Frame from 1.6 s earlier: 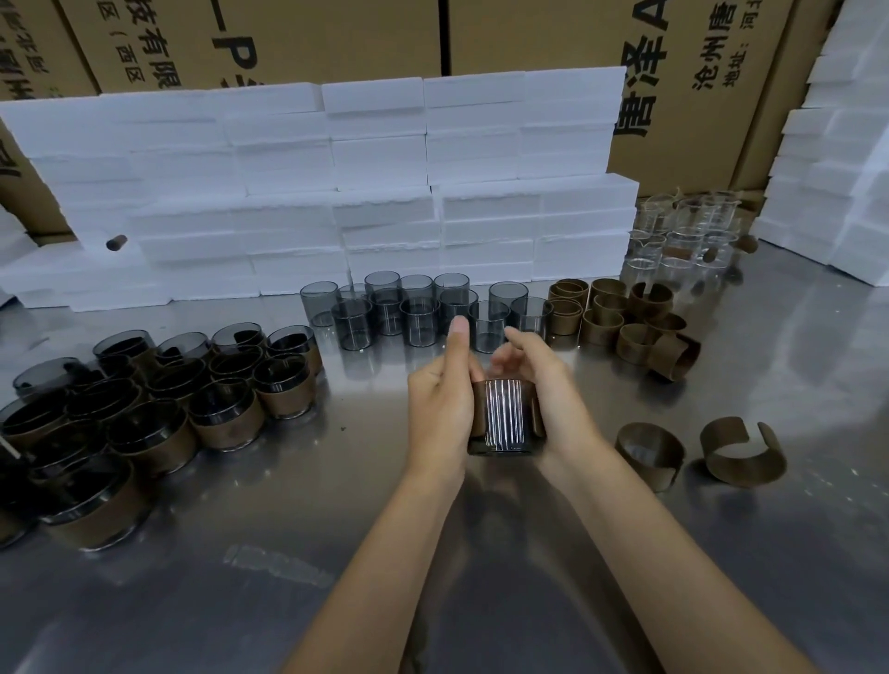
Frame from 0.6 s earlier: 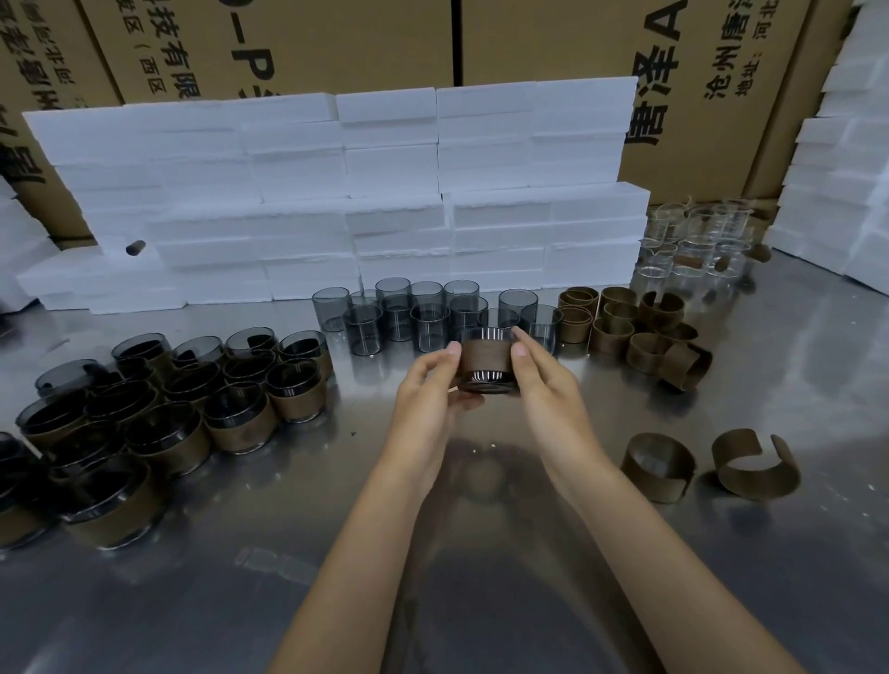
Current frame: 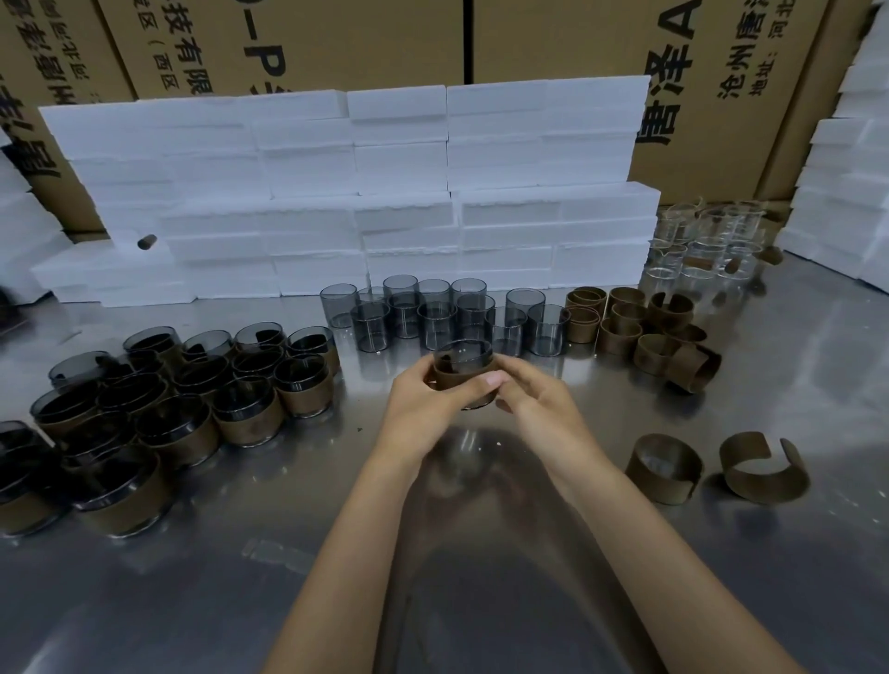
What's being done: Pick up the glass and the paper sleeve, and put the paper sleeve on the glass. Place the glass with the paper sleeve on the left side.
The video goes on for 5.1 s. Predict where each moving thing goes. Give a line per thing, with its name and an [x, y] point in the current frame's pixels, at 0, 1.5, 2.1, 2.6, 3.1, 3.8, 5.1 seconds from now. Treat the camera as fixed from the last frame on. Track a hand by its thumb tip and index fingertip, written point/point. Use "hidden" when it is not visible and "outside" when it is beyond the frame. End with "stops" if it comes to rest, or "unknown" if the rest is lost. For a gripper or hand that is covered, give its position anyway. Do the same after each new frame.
smoky ribbed glass: [465, 372] [322, 376] stops
brown paper sleeve: [465, 381] [325, 388] stops
smoky ribbed glass: [372, 325] [376, 327] [456, 322] [503, 368] stops
left hand: [499, 377]/[475, 361] [388, 351]/[367, 312] [456, 315]/[419, 315] [488, 360]/[499, 370] [472, 350]/[484, 358] [500, 336]/[506, 348] [464, 350]/[486, 344]
right hand: [498, 377]/[485, 356] [513, 374]/[493, 391] [506, 344]/[503, 366] [501, 341]/[464, 369] [541, 341]/[501, 378] [525, 330]/[480, 364] [533, 347]/[510, 341]

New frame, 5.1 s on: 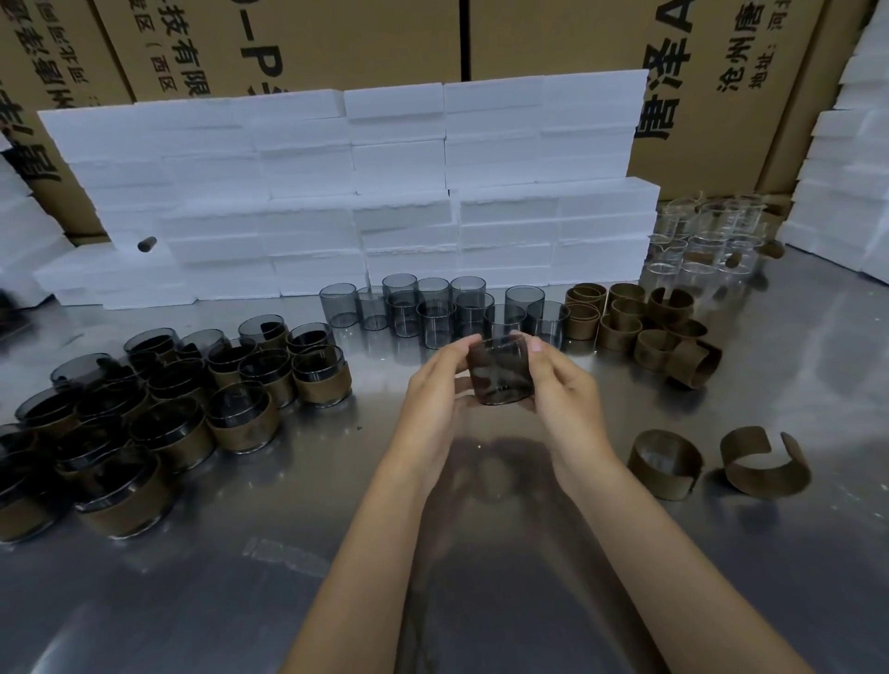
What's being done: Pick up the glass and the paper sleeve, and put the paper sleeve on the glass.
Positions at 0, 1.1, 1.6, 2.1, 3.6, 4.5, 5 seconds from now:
smoky ribbed glass: [500, 370] [494, 361] [482, 351] [497, 363] [459, 357] [483, 360] [486, 363]
brown paper sleeve: [665, 464] [665, 464] [665, 464] [665, 464] [483, 356] [494, 356] [502, 357]
left hand: [463, 347]/[485, 341] [460, 361]/[477, 328] [463, 331]/[460, 301] [495, 340]/[504, 341] [489, 346]/[466, 329] [511, 353]/[490, 329] [510, 364]/[493, 326]
right hand: [532, 343]/[509, 337] [521, 348]/[498, 358] [514, 333]/[506, 353] [516, 335]/[493, 347] [504, 341]/[490, 366] [506, 306]/[468, 340] [521, 306]/[477, 341]

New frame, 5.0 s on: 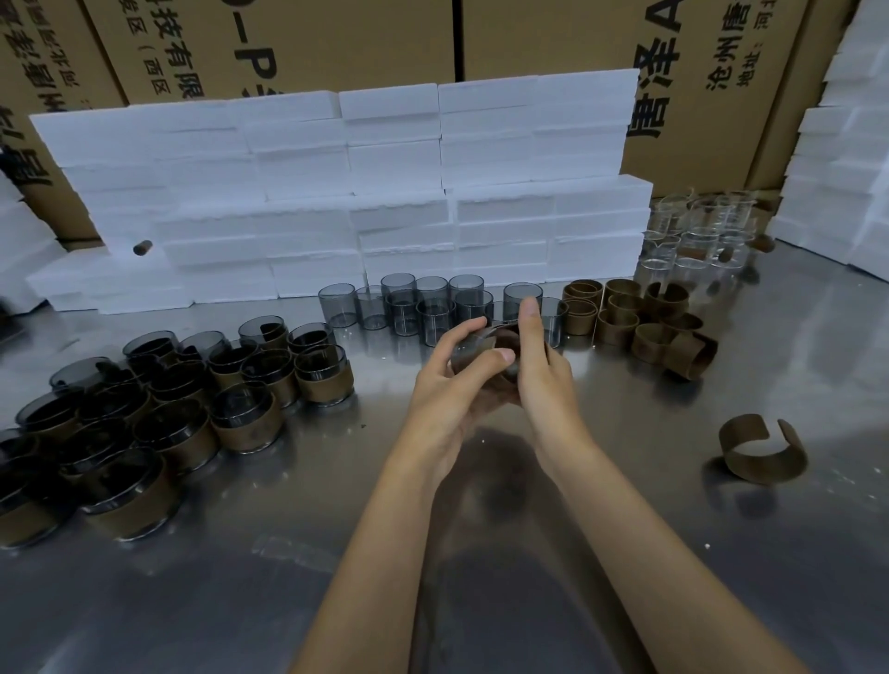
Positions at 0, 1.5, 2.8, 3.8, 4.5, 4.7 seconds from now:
smoky ribbed glass: [489, 359] [492, 408] [497, 410] [489, 383] [474, 333] [474, 329]
brown paper sleeve: [506, 352] [492, 426] [498, 396] [490, 387] [474, 333] [475, 327]
left hand: [513, 359]/[495, 322] [466, 349]/[475, 367] [464, 327]/[465, 383] [410, 310]/[458, 353] [455, 337]/[445, 314] [449, 338]/[451, 316]
right hand: [523, 302]/[479, 337] [515, 331]/[494, 365] [491, 324]/[516, 380] [488, 333]/[449, 365] [512, 334]/[492, 323] [496, 334]/[482, 323]

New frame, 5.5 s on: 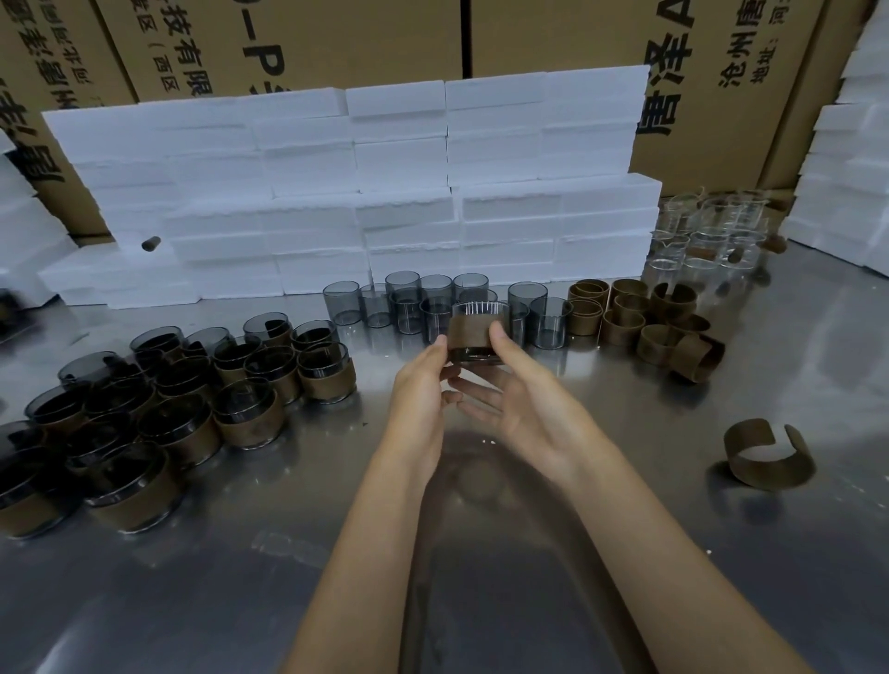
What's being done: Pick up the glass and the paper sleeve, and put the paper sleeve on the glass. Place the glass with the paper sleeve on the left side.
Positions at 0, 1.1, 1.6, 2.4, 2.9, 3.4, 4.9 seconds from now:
smoky ribbed glass: [476, 332] [356, 383] [336, 388] [305, 395] stops
brown paper sleeve: [474, 333] hidden hidden [308, 409] stops
smoky ribbed glass: [509, 326] [509, 326] [509, 326] [513, 331] [514, 361] [489, 361] [515, 355]
left hand: [443, 341]/[474, 340] [378, 377]/[333, 342] [371, 372]/[342, 332] [520, 333]/[502, 325] [510, 352]/[496, 363] [463, 344]/[470, 355] [520, 326]/[485, 311]
right hand: [490, 331]/[456, 342] [458, 397]/[476, 367] [533, 379]/[524, 372] [563, 345]/[559, 346] [526, 319]/[480, 360] [515, 339]/[501, 371] [542, 320]/[488, 350]

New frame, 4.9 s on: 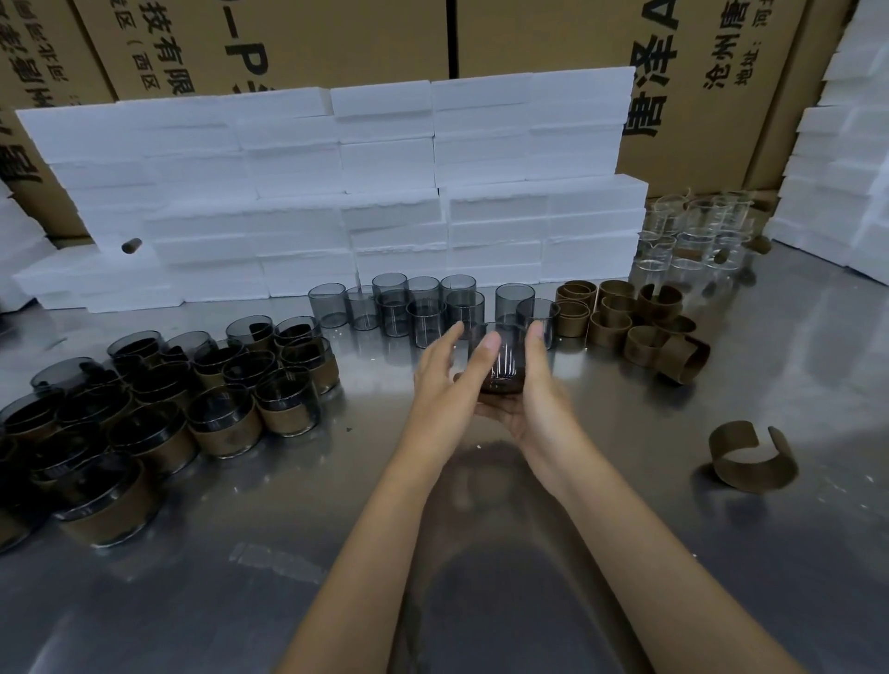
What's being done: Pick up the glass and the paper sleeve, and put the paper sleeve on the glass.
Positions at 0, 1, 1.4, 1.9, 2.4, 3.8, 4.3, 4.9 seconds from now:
smoky ribbed glass: [500, 359] [504, 360] [486, 374] [498, 358] [484, 351] [452, 361] [455, 357] [486, 366]
brown paper sleeve: [645, 346] [645, 346] [645, 346] [645, 346] [645, 346] [479, 322] [462, 343] [486, 380]
left hand: [504, 329]/[470, 314] [522, 386]/[500, 334] [476, 340]/[476, 345] [535, 379]/[482, 318] [459, 327]/[478, 318] [433, 316]/[458, 333] [466, 342]/[456, 333] [494, 363]/[482, 340]
right hand: [528, 323]/[474, 353] [528, 345]/[491, 352] [507, 350]/[478, 353] [524, 342]/[491, 351] [473, 338]/[476, 332] [487, 344]/[489, 325] [461, 301]/[486, 293] [510, 316]/[481, 353]

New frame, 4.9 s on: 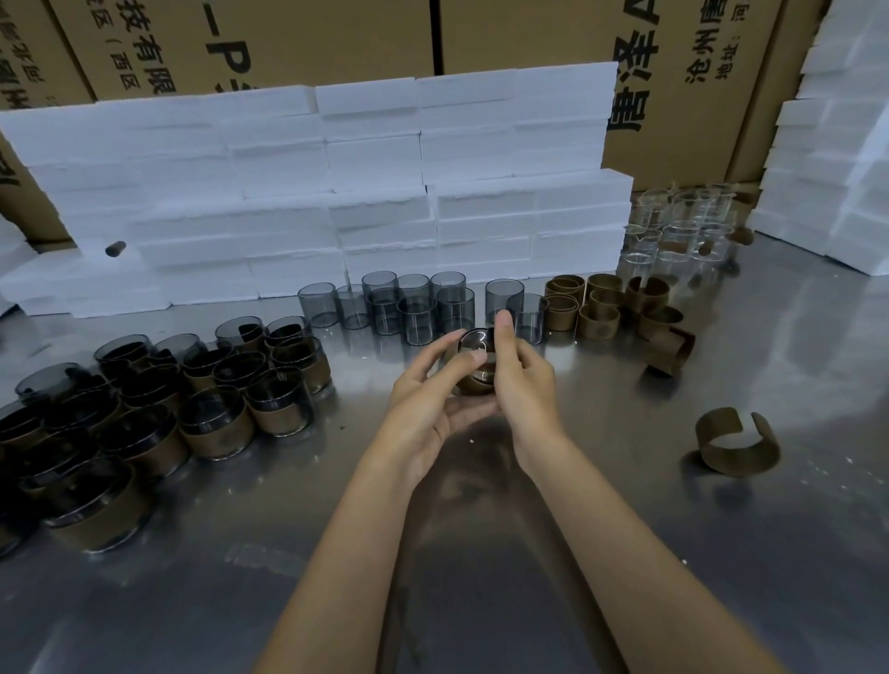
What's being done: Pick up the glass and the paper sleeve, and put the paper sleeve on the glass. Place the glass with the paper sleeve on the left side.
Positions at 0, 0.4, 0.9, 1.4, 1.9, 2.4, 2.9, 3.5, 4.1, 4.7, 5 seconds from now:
smoky ribbed glass: [476, 361] [440, 373] [470, 415] [475, 422] [467, 388] [487, 354] [444, 338] [385, 360] [331, 381] stops
brown paper sleeve: [476, 375] [422, 375] [469, 400] [474, 405] [464, 391] [494, 356] [445, 343] [385, 370] [332, 395] stops
smoky ribbed glass: [528, 318] [528, 318] [528, 318] [528, 318] [528, 318] [528, 318] [528, 318] [528, 318] [528, 318] [519, 332] [463, 346]
left hand: [484, 358]/[472, 336] [399, 335]/[430, 356] [450, 342]/[449, 385] [456, 337]/[447, 389] [418, 303]/[454, 362] [484, 338]/[470, 316] [422, 332]/[439, 332] [373, 383]/[351, 364] [413, 370]/[397, 336] [423, 366]/[418, 338] [454, 334]/[450, 334]
right hand: [499, 311]/[471, 349] [462, 331]/[453, 355] [467, 347]/[480, 380] [466, 346]/[487, 374] [463, 346]/[429, 376] [517, 323]/[474, 338] [467, 354]/[474, 326] [512, 367]/[502, 358] [525, 359]/[537, 317] [517, 334]/[523, 334] [459, 324]/[495, 318]

